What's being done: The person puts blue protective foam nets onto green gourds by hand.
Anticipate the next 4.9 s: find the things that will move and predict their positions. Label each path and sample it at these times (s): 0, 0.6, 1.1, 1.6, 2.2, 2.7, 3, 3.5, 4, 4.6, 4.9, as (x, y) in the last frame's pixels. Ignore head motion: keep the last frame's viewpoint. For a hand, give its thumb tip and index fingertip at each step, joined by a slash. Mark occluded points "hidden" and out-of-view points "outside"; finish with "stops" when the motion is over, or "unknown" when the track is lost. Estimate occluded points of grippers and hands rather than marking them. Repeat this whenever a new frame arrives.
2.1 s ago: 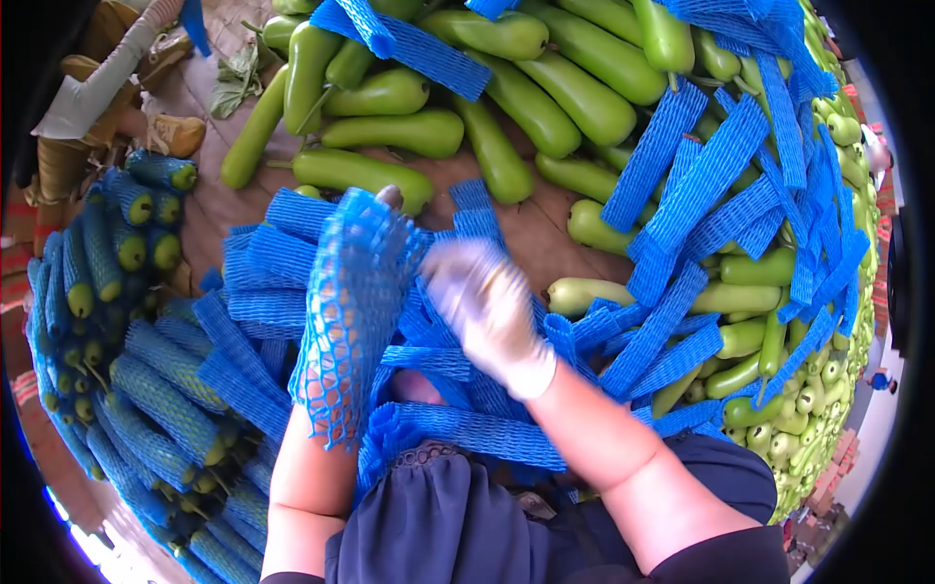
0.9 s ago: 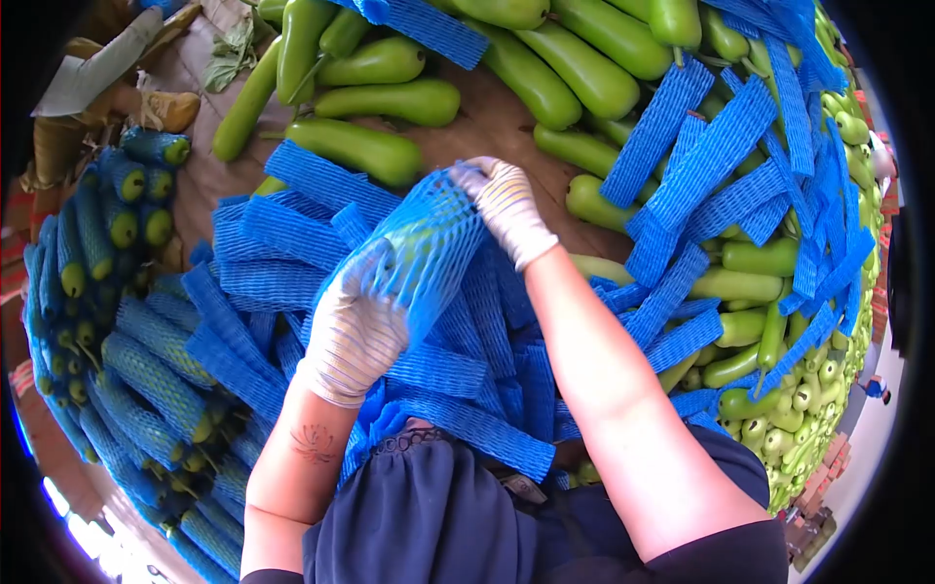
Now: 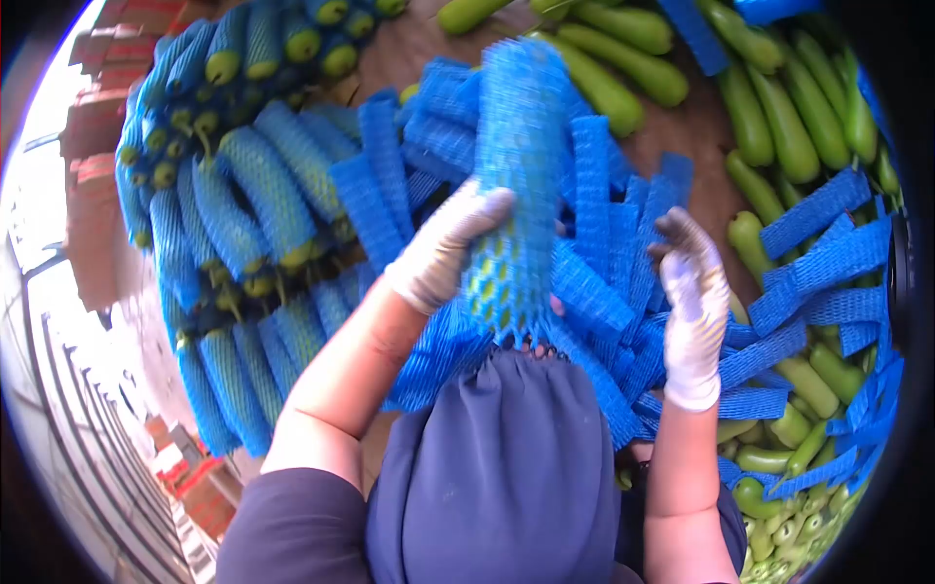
green gourd: (517, 190) (281, 372) (275, 352) stops
blue foam net: (517, 190) (281, 372) (275, 352) stops
green gourd: (596, 85) (596, 85) (596, 85) (596, 85) (596, 85) (596, 85) (596, 85) (596, 85) (596, 85) (618, 107) (654, 190)
blue foam net: (584, 289) (584, 289) (584, 289) (530, 239) (661, 230) (700, 217) (702, 238) (639, 197) (597, 192) (523, 229) (563, 267)
left hand: (504, 189)/(543, 196) (299, 377)/(263, 360) (277, 405)/(293, 371) (393, 310)/(401, 274) (622, 234)/(616, 223) (661, 346)/(719, 334) (626, 247)/(648, 230) (627, 226)/(635, 218) (629, 158)/(638, 133) (582, 198)/(575, 167) (631, 249)/(632, 207)
right hand: (668, 258)/(672, 214) (672, 265)/(674, 235) (686, 267)/(687, 238) (550, 281)/(555, 243) (597, 289)/(628, 203) (644, 246)/(653, 228) (633, 253)/(637, 227) (574, 274)/(577, 253) (567, 271)/(559, 249) (660, 134)/(620, 130) (663, 225)/(626, 199)

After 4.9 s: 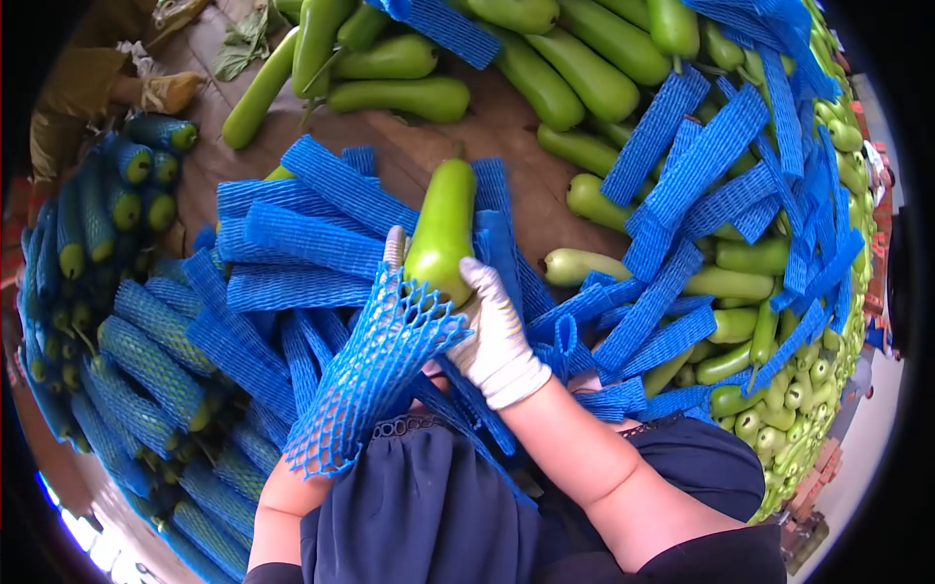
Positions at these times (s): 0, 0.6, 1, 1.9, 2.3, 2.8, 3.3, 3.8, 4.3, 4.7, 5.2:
green gourd: (443, 234) (397, 191) (401, 202) (417, 197) (495, 246) (249, 425) (214, 541) (197, 525) stops
blue foam net: (373, 365) (354, 268) (345, 284) (414, 207) (495, 243) (248, 427) (214, 541) (197, 525) stops
blue foam net: hidden hidden hidden hidden (357, 191) (357, 191) (357, 191) (357, 191) (546, 150) (508, 183) (411, 241)
left hand: (452, 295)/(440, 251) (414, 252)/(408, 202) (396, 306)/(389, 252) (375, 237)/(387, 206) (465, 326)/(479, 307) (331, 410)/(276, 300) (235, 542)/(209, 542) (271, 355)/(245, 316) (341, 276)/(320, 250) (446, 283)/(440, 237) (382, 287)/(384, 280)
right hand: (465, 263)/(428, 249) (432, 145)/(431, 152) (391, 179)/(413, 178) (452, 142)/(458, 148) (523, 245)/(482, 250) (559, 217)/(435, 266) (513, 319)/(475, 308) (390, 233)/(413, 173) (519, 208)/(500, 192) (505, 208)/(463, 212) (470, 252)/(466, 211)

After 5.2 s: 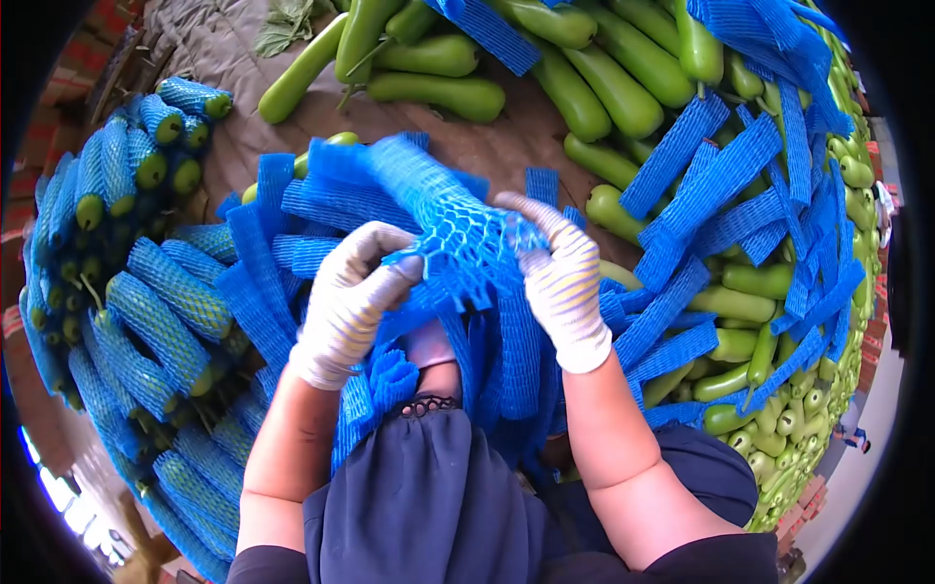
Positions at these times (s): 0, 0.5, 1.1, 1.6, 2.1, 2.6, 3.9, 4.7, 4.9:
green gourd: (304, 164) (304, 164) (304, 164) (304, 164) hidden hidden (457, 261) (529, 316) (452, 267)
blue foam net: (450, 222) (510, 186) (466, 180) (436, 234) (286, 179) (302, 191) (403, 326) (542, 313) (441, 277)
blue foam net: hidden hidden hidden hidden hidden hidden (540, 155) (540, 155) (469, 90)
left hand: (421, 260)/(421, 255) (443, 246)/(448, 219) (448, 214)/(437, 184) (421, 224)/(433, 191) (323, 184)/(329, 151) (355, 180)/(364, 149) (366, 367)/(355, 300) (479, 292)/(483, 277) (450, 259)/(469, 209)
right hand: (502, 239)/(502, 202) (443, 253)/(449, 234) (467, 245)/(464, 218) (396, 354)/(384, 338) (412, 307)/(405, 249) (468, 279)/(465, 240) (451, 272)/(443, 290) (564, 317)/(520, 309) (487, 325)/(489, 246)

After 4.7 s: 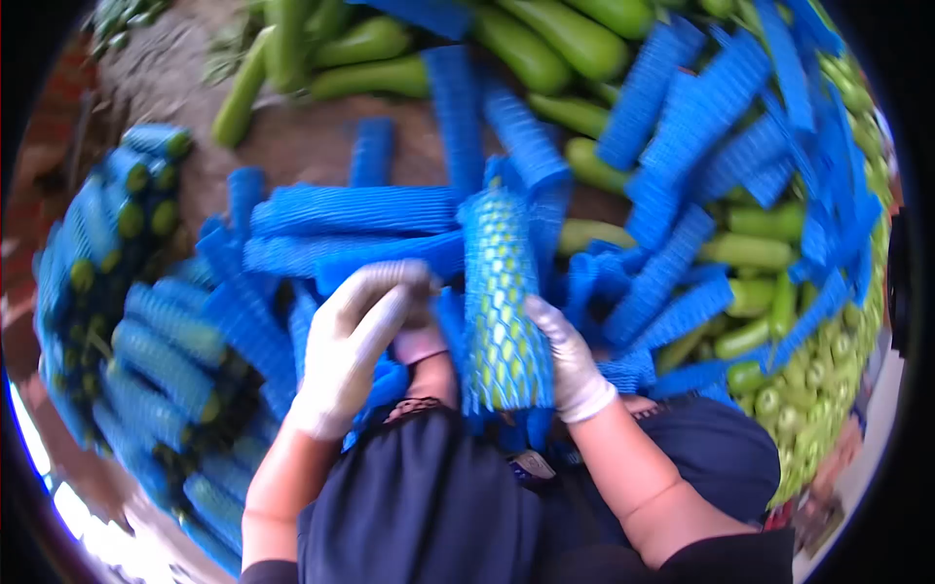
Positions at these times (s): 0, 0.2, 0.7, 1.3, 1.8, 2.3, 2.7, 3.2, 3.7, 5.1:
green gourd: (503, 299) (369, 276) (213, 445) (229, 500) (128, 452) (127, 442) (120, 415) (110, 411) stops
blue foam net: (503, 299) (355, 288) (211, 449) (227, 505) (127, 453) (127, 445) (120, 415) (110, 411) stops
blue foam net: (456, 117) (375, 72) (167, 296) (236, 365) (63, 288) (127, 281) (127, 281) (140, 268) (254, 236) (397, 260)
left hand: (411, 292)/(424, 271) (357, 268)/(397, 200) (184, 452)/(220, 417) (256, 552)/(221, 457) (114, 453)/(124, 431) (120, 462)/(126, 409) (118, 398)/(91, 402) (130, 320)/(122, 312) (248, 289)/(243, 260) (353, 307)/(339, 240)
right hand: (532, 299)/(489, 293) (413, 332)/(429, 236) (468, 269)/(466, 234) (244, 408)/(176, 340) (379, 274)/(366, 248) (310, 343)/(264, 266) (447, 323)/(442, 263) (447, 315)/(442, 264) (360, 363)/(352, 262) (439, 300)/(425, 261)

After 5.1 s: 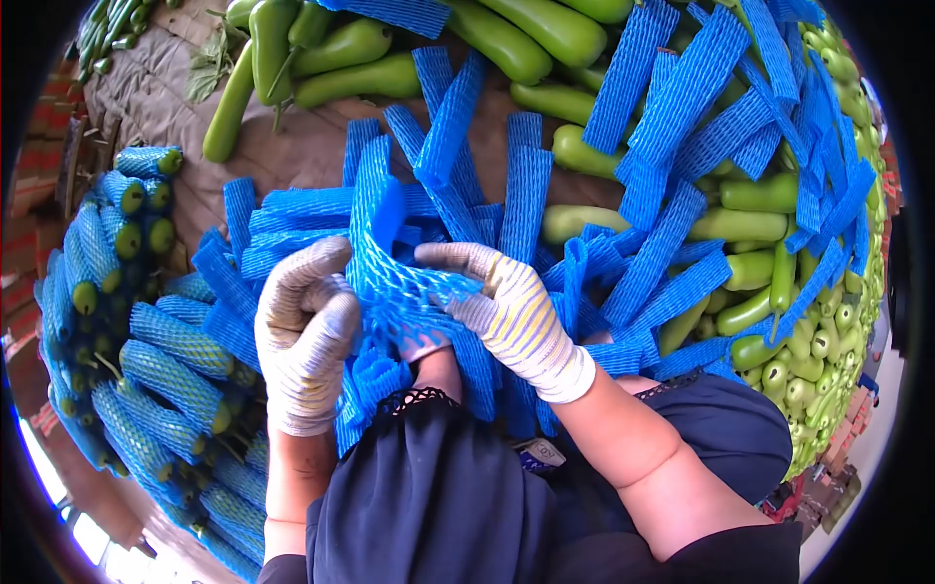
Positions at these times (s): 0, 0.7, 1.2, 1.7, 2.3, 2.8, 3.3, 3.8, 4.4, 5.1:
pale green gourd: (586, 223) (586, 223) (586, 223) (586, 223) (580, 227) (466, 218) (462, 227) (478, 228) (456, 224) (532, 263)
blue foam net: (392, 255) (487, 222) (432, 257) (454, 279) (448, 302) (374, 327) (357, 337) (377, 358) (408, 281) (525, 279)
left hand: (352, 303)/(334, 240) (384, 282)/(397, 247) (442, 268)/(443, 234) (533, 245)/(553, 212) (500, 270)/(512, 245) (412, 328)/(421, 299) (390, 330)/(397, 295) (402, 330)/(407, 289) (403, 323)/(407, 276) (529, 395)/(543, 353)
right hand: (436, 293)/(420, 255) (426, 314)/(427, 294) (399, 382)/(394, 366) (428, 401)/(422, 377) (584, 251)/(579, 212) (497, 296)/(490, 225) (499, 256)/(474, 246) (485, 237)/(443, 245) (479, 179)/(478, 177) (554, 246)/(509, 252)

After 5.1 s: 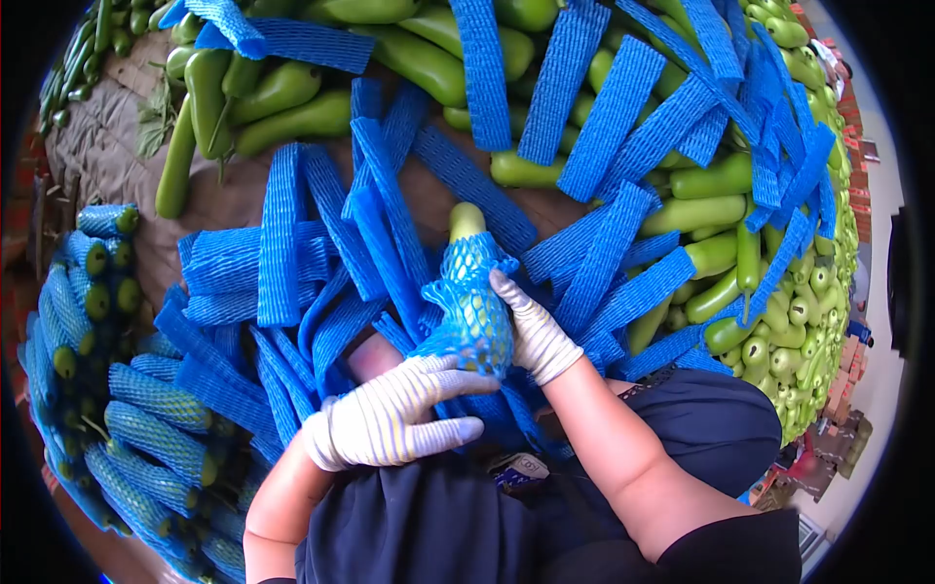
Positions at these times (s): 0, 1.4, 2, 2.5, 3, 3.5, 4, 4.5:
pale green gourd: (473, 292) (424, 320) (369, 295) (371, 289) (290, 328) (279, 541) (335, 526) outside
blue foam net: (467, 310) (438, 337) (375, 311) (375, 322) (311, 328) (288, 535) (340, 508) outside
left hand: (479, 426)/(492, 381) (322, 246)/(319, 220) (318, 280)/(376, 262) (304, 285)/(381, 256) (229, 290)/(320, 267) (255, 530)/(254, 506) (302, 507)/(313, 478) outside
right hand: (497, 270)/(455, 280) (508, 383)/(441, 327) (384, 235)/(405, 174) (409, 132)/(412, 106) (343, 208)/(351, 185) (634, 294)/(621, 228) (737, 422)/(743, 365) (735, 377)/(730, 343)

